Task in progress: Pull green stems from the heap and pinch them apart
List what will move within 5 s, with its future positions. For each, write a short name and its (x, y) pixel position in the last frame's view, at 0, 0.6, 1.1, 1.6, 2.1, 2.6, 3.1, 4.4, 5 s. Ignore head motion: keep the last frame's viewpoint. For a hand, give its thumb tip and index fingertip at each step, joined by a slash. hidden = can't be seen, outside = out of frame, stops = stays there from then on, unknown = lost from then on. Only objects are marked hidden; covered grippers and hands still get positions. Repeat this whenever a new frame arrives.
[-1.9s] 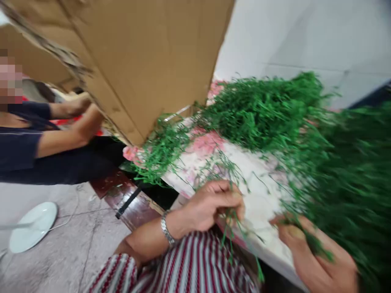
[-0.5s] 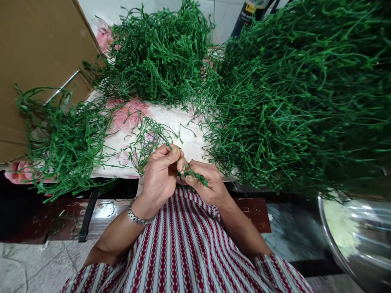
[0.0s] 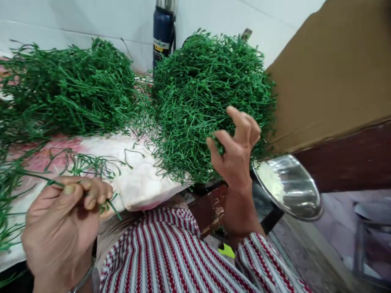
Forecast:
long green stalk: (64, 186) (68, 195) outside hidden hidden hidden hidden hidden hidden
branched green stem cluster: (86, 165) (86, 165) (86, 165) (86, 165) (90, 176) (108, 165) (108, 171) (119, 166) (117, 167)
right hand: (202, 141)/(203, 137) (192, 142)/(200, 119) (176, 172)/(164, 165) (85, 185)/(73, 179) (105, 155)/(97, 147) (129, 153)/(124, 144) (132, 159)/(125, 153) (135, 156)/(126, 151) (133, 159)/(125, 150)

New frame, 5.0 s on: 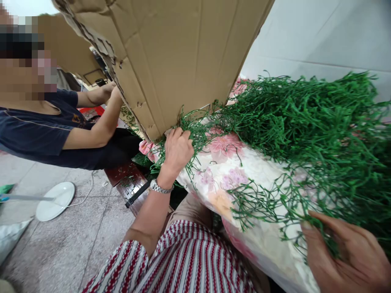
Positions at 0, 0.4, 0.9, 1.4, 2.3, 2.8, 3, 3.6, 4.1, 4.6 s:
branched green stem cluster: (269, 205) (271, 209) (257, 205) (312, 235) (292, 239) (282, 237) (280, 238) (270, 240) (257, 234) (261, 241)
small bunch of green sprigs: hidden hidden hidden hidden hidden hidden hidden hidden outside (295, 246)
left hand: (189, 138)/(191, 136) (273, 194)/(275, 193) (267, 199)/(262, 196) (318, 228)/(340, 229) (295, 238)/(296, 246) (289, 242)/(293, 251) (281, 239)/(283, 245) (292, 254)/(274, 257) (282, 222)/(274, 225) (296, 228)/(286, 228)
right hand: (297, 218)/(311, 211) (299, 227)/(290, 214) (258, 251)/(259, 227) (359, 246)/(354, 236) (324, 257)/(328, 255) (307, 254)/(313, 235) (309, 258)/(308, 234) (291, 261)/(290, 230) (376, 291)/(353, 260) (271, 234)/(275, 243)

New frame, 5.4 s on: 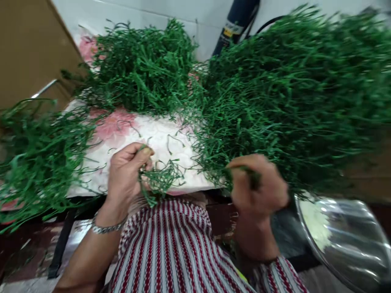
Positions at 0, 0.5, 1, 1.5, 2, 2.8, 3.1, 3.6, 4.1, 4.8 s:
branched green stem cluster: (159, 179) (167, 181) (157, 181) (165, 175) (163, 181) (166, 176) (173, 174) (175, 173) (167, 173) (169, 178)
left hand: (156, 149)/(152, 153) (160, 152)/(158, 156) (165, 152)/(168, 153) (164, 172)/(166, 164) (155, 170)/(157, 168) (163, 172)/(161, 173) (169, 171)/(170, 168) (179, 166)/(176, 166) (165, 161)/(165, 162) (171, 168)/(171, 170)
right hand: (240, 165)/(237, 163) (251, 141)/(251, 125) (163, 167)/(167, 169) (167, 166)/(166, 168) (167, 164)/(165, 166) (185, 160)/(178, 156) (182, 173)/(173, 166) (186, 174)/(179, 172) (177, 176)/(177, 172) (179, 173)/(177, 174)

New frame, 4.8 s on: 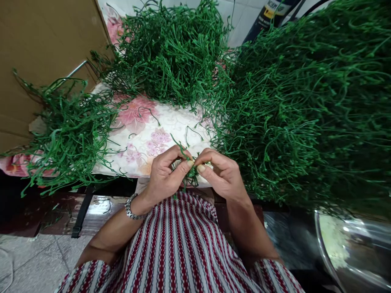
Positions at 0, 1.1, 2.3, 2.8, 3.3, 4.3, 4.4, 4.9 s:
branched green stem cluster: (188, 171) (188, 169) (197, 196) (173, 177) (182, 170) (177, 166) (179, 167) (172, 173)
small bunch of green sprigs: hidden hidden hidden (228, 172) (201, 162) (264, 160) (241, 153) (191, 168)
left hand: (191, 161)/(191, 162) (190, 170)/(193, 166) (186, 199)/(181, 207) (187, 167)/(180, 170) (193, 151)/(189, 153) (181, 127)/(174, 135) (177, 126)/(170, 135) (169, 125)/(166, 139)
right hand: (199, 166)/(196, 168) (193, 174)/(195, 172) (206, 199)/(212, 207) (254, 174)/(245, 175) (190, 168)/(191, 154) (243, 160)/(236, 162) (235, 154)/(226, 150) (187, 169)/(179, 165)

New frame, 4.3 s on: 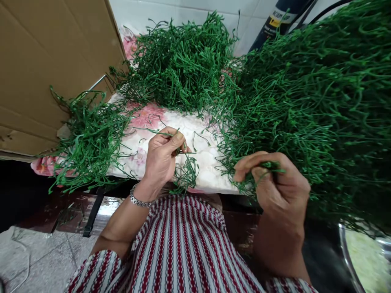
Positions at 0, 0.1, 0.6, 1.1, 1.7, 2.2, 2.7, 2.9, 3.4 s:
branched green stem cluster: (183, 171) (186, 171) (179, 178) (189, 163) (187, 182) (186, 191) (184, 185) (183, 187) (180, 215)
small bunch of green sprigs: (269, 167) (247, 159) (197, 173) (210, 163) (214, 162) (200, 176) (196, 168) (196, 177) (204, 212)
left hand: (187, 134)/(181, 142) (184, 134)/(177, 142) (177, 133)/(174, 146) (179, 166)/(178, 166) (187, 175)/(181, 179) (189, 177)/(188, 180) (187, 170)/(183, 172) (185, 178)/(177, 184) (180, 203)/(175, 212)
right hand: (248, 166)/(241, 168) (240, 161)/(231, 157) (194, 174)/(185, 170) (201, 162)/(200, 166) (198, 172)/(194, 153) (188, 180)/(192, 179) (189, 175)/(190, 176) (188, 180)/(191, 182) (194, 208)/(198, 213)

